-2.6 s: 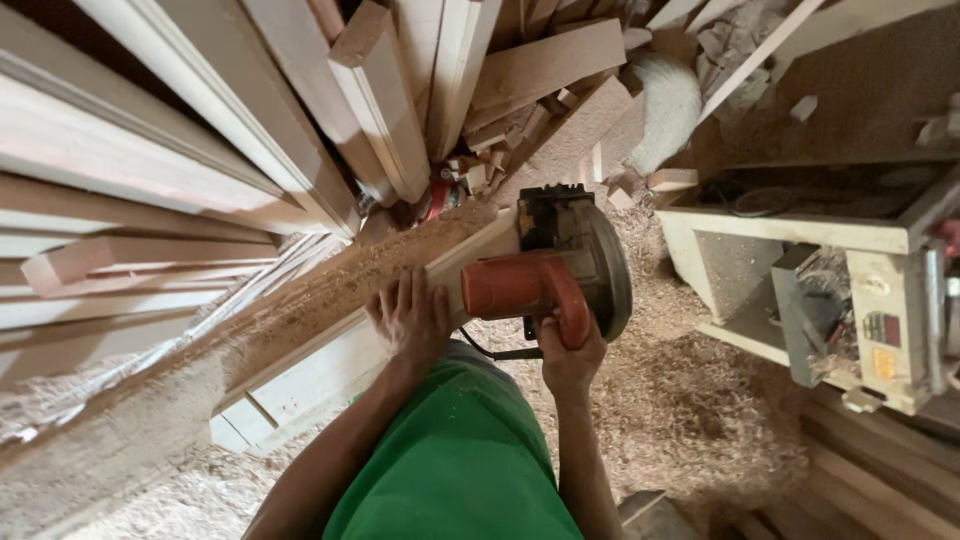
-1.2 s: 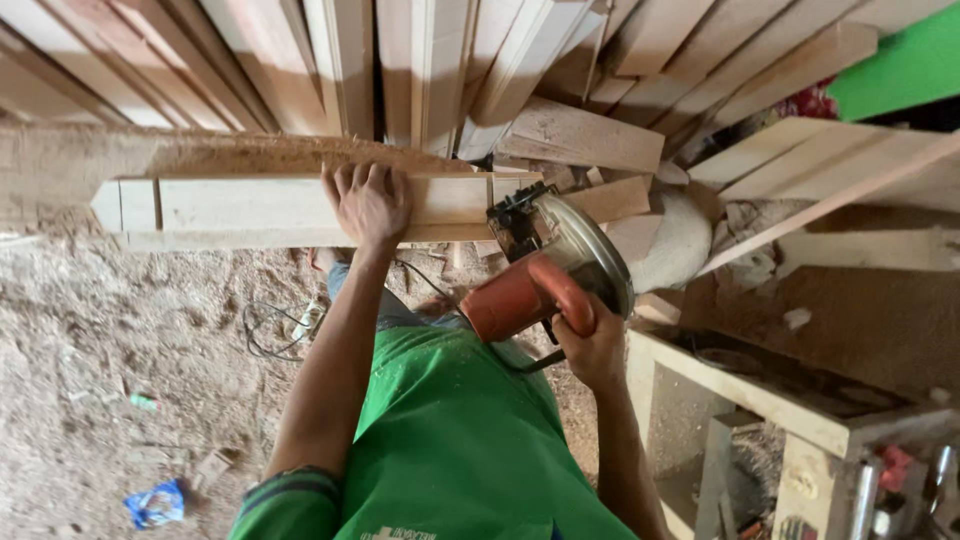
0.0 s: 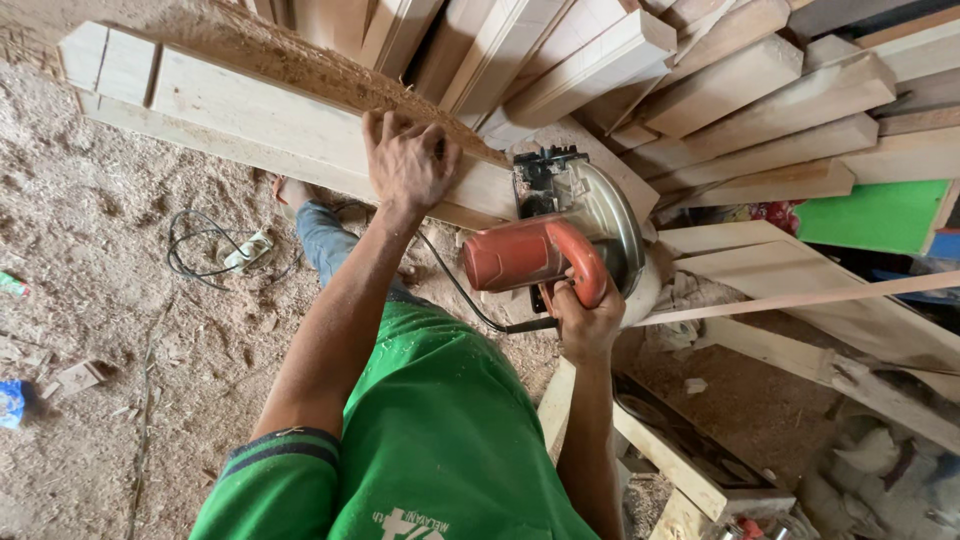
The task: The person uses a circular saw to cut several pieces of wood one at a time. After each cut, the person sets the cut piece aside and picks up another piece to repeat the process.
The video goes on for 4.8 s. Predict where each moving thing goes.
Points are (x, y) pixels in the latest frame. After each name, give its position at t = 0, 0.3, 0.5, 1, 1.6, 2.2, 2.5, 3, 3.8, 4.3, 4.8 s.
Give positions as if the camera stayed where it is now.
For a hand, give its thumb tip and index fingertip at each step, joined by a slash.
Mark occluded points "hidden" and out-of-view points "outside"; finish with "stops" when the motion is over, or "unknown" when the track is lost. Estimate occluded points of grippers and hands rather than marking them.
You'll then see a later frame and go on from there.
red and grey circular saw: (558, 243) (553, 233) (551, 206) (611, 347) (621, 467) (588, 483) (568, 472) (540, 465) (520, 497) (525, 493) (517, 498)
long pale plank with pointed ends: (300, 138) (300, 142) (296, 140) (342, 138) (350, 159) (382, 202) (255, 88) outside outside outside outside
shorter pale plank with a stepped edge: (502, 57) (502, 57) (502, 57) (502, 57) (502, 57) (502, 57) (502, 57) (502, 57) (502, 57) (496, 63) (449, 65)
left hand: (453, 140)/(441, 141) (451, 143)/(438, 143) (451, 146)/(433, 146) (462, 129)/(443, 132) (454, 199)/(440, 142) (299, 248)/(357, 168) (236, 122)/(323, 80) outside (335, 50)/(350, 28) (548, 66)/outside (493, 46)/outside
right hand: (561, 286)/(568, 272) (559, 272)/(564, 259) (553, 244)/(561, 228) (601, 385)/(621, 352) (569, 474)/(615, 416) (546, 472)/(595, 435) (530, 469)/(575, 428) (499, 466)/(544, 427) (476, 480)/(526, 454) (471, 467)/(517, 449) (489, 476)/(531, 460)

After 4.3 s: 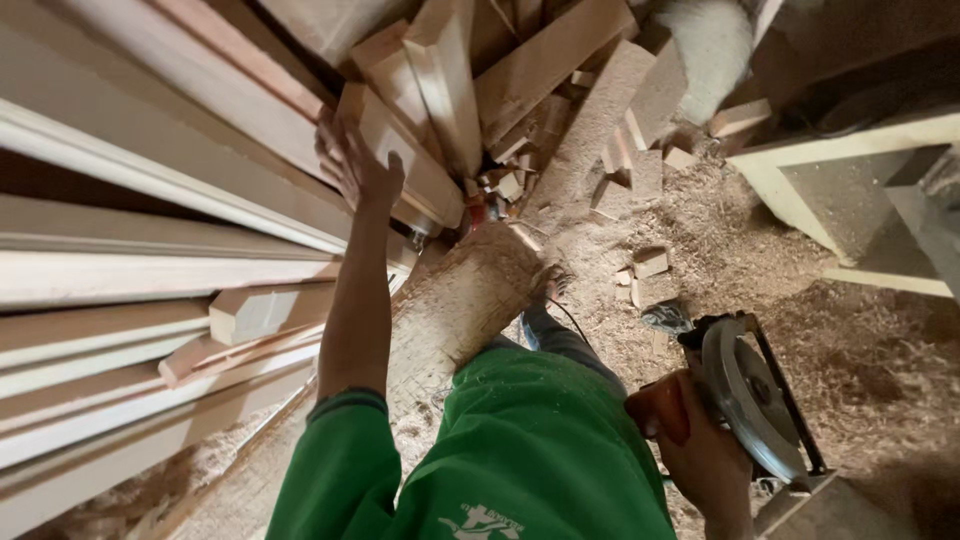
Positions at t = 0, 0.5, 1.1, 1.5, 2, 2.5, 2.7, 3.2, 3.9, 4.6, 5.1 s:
red and grey circular saw: (727, 402) (720, 415) (723, 361) (726, 347) (696, 369) (592, 367) (581, 361) (602, 346) (583, 333) (575, 332) (572, 329)
shorter pale plank with a stepped edge: (399, 158) (389, 203) (337, 362) (416, 356) (434, 367) (474, 360) (513, 333) (530, 326) (534, 315) (534, 315) (541, 309)
left hand: (388, 162)/(343, 115) (350, 225)/(319, 224) (288, 423)/(295, 384) (415, 409)/(429, 436) (435, 437)/(388, 379) (465, 367)/(456, 341) (484, 345)/(477, 321) (504, 340)/(500, 328) (495, 348)/(504, 344) (486, 340)/(500, 336) (494, 338)/(508, 325)
right hand: (657, 427)/(687, 374) (673, 424)/(705, 373) (678, 392)/(688, 328) (682, 385)/(688, 321) (685, 412)/(701, 358) (545, 434)/(560, 365) (524, 432)/(540, 369) (538, 391)/(556, 371) (524, 373)/(537, 359) (514, 370)/(528, 362) (510, 364)/(525, 356)

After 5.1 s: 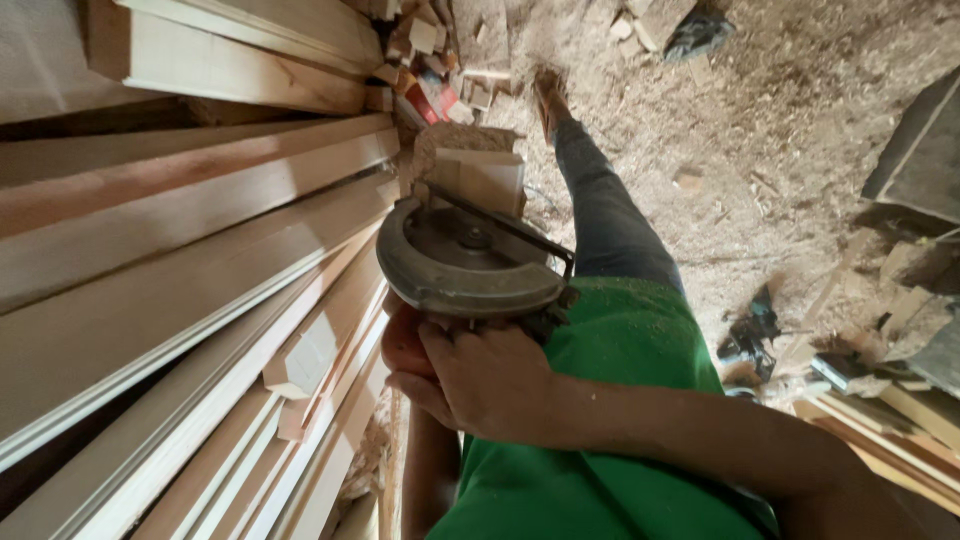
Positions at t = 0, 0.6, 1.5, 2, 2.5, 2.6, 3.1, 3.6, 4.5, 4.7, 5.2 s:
red and grey circular saw: (468, 267) (473, 258) (478, 297) (470, 286) (469, 286) (470, 287) (468, 278) (467, 281) (586, 303) (576, 320) (551, 310)
shorter pale plank with a stepped edge: (474, 187) (478, 179) (462, 192) (464, 187) (465, 187) (467, 188) (469, 175) (460, 183) (420, 303) (394, 311) (358, 347)
left hand: (407, 310)/(423, 272) (407, 299)/(417, 266) (423, 325)/(431, 309) (420, 293)/(427, 279) (421, 286)/(426, 276) (421, 288)/(426, 279) (430, 293)/(433, 290) (431, 285)/(431, 285) (460, 365)/(386, 356) (435, 362)/(356, 350) (375, 286)/(375, 272)
right hand: (401, 387)/(433, 336) (405, 378)/(440, 335) (416, 428)/(433, 365) (411, 410)/(430, 352) (411, 414)/(428, 347) (411, 414)/(430, 349) (411, 403)/(434, 347) (424, 409)/(436, 337) (585, 380)/(583, 331) (587, 368)/(586, 327) (566, 348)/(566, 303)

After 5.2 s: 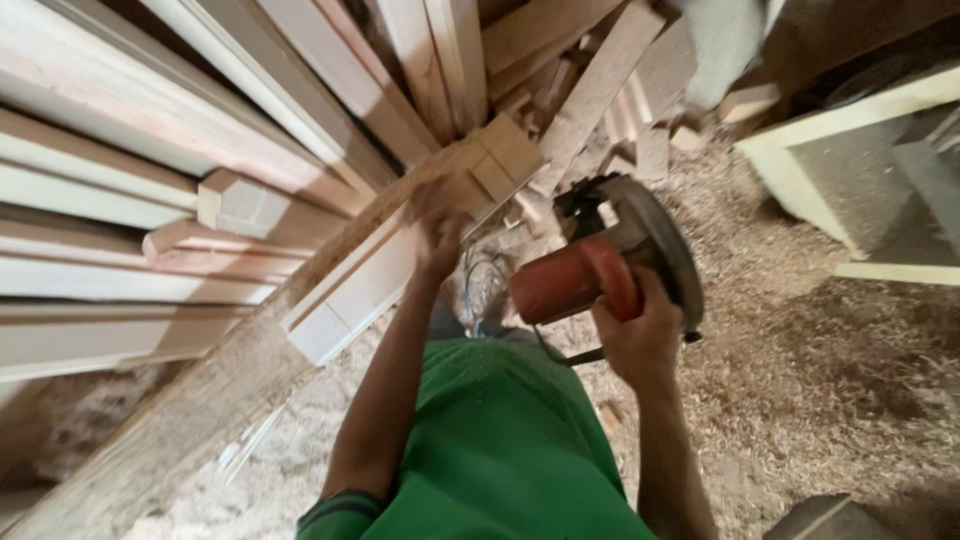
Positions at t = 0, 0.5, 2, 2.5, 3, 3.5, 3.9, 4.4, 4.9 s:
red and grey circular saw: (612, 262) (551, 233) (552, 213) (519, 152) (516, 192) (470, 202) (432, 192) (408, 185) (374, 177)
shorter pale plank with a stepped edge: (408, 245) (431, 243) (428, 279) (418, 287) (390, 251) (338, 250) (317, 264) (310, 271) (305, 271)
left hand: (467, 212)/(468, 208) (413, 227)/(403, 218) (450, 268)/(426, 245) (438, 266)/(413, 246) (381, 243)/(363, 228) (323, 218)/(313, 221) (318, 225)/(309, 224) (318, 231)/(312, 226) (312, 233)/(307, 229)
right hand: (601, 295)/(621, 266) (546, 274)/(556, 255) (539, 270)/(551, 253) (510, 202)/(527, 182) (533, 246)/(533, 214) (499, 242)/(493, 220) (470, 229)/(463, 212) (443, 214)/(436, 197) (408, 201)/(394, 183)

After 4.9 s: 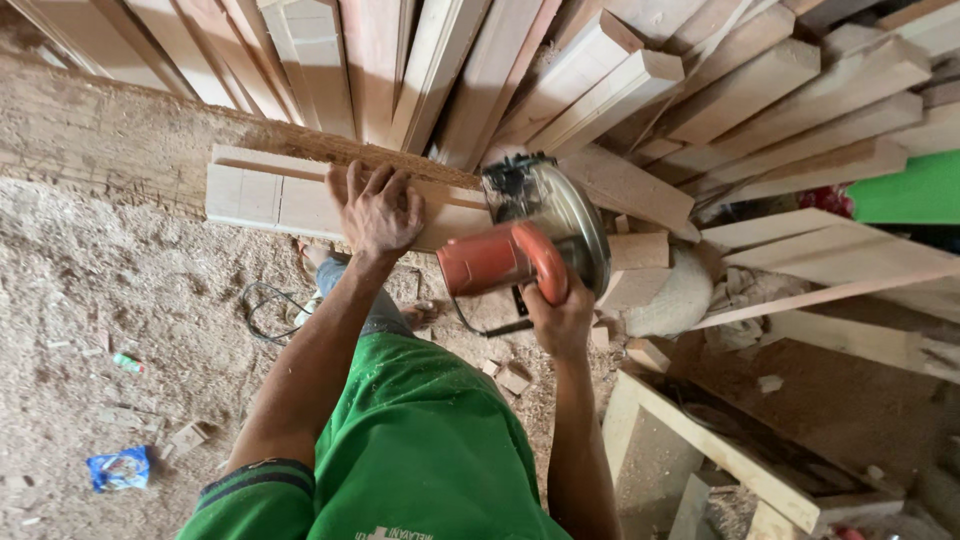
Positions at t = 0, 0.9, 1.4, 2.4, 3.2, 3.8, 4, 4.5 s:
red and grey circular saw: (530, 243) (604, 427) (606, 435) (610, 426) (548, 399) (522, 398) (525, 398) (530, 400)
shorter pale plank with a stepped edge: (363, 202) (389, 192) (334, 190) (383, 231) (488, 317) (481, 341) stops
left hand: (411, 191)/(403, 177) (447, 201)/(422, 152) (358, 150)/(281, 122) (360, 272)/(387, 197) (427, 286)/(435, 265) (426, 336)/(434, 324) (412, 353)/(418, 342) (412, 344)/(417, 334)
right hand: (533, 286)/(537, 263) (576, 449)/(592, 412) (570, 452)/(590, 412) (566, 444)/(594, 409) (468, 412)/(537, 371) (490, 381)/(486, 380) (494, 381)/(491, 380) (500, 386)/(497, 379)

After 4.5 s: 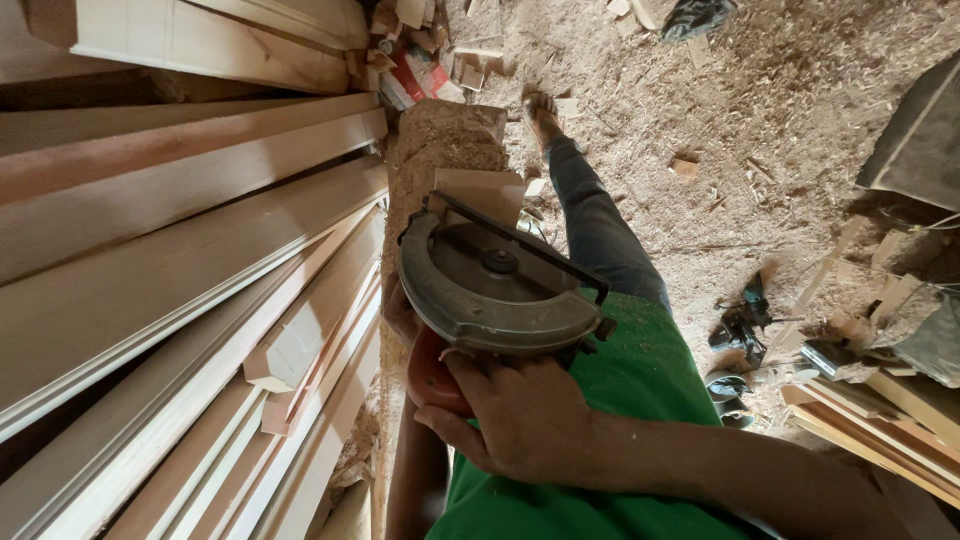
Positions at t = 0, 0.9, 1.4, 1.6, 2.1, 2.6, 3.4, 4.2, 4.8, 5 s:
red and grey circular saw: (495, 288) (489, 290) (484, 284) (482, 283) (475, 274) (490, 296) (487, 299) (483, 293) (471, 291) (467, 291)
left hand: (464, 319)/(462, 297) (462, 316)/(460, 293) (450, 302)/(446, 279) (443, 294)/(440, 270) (436, 292)/(433, 267) (447, 307)/(446, 281) (444, 323)/(443, 301) (441, 319)/(439, 296) (418, 307)/(420, 279) (414, 311)/(417, 282)
right hand: (429, 423)/(453, 355) (423, 416)/(449, 354) (417, 406)/(441, 345) (413, 402)/(439, 344) (401, 391)/(430, 340) (420, 425)/(443, 359) (419, 425)/(442, 365) (418, 419)/(441, 356) (402, 412)/(427, 359) (394, 411)/(420, 350)

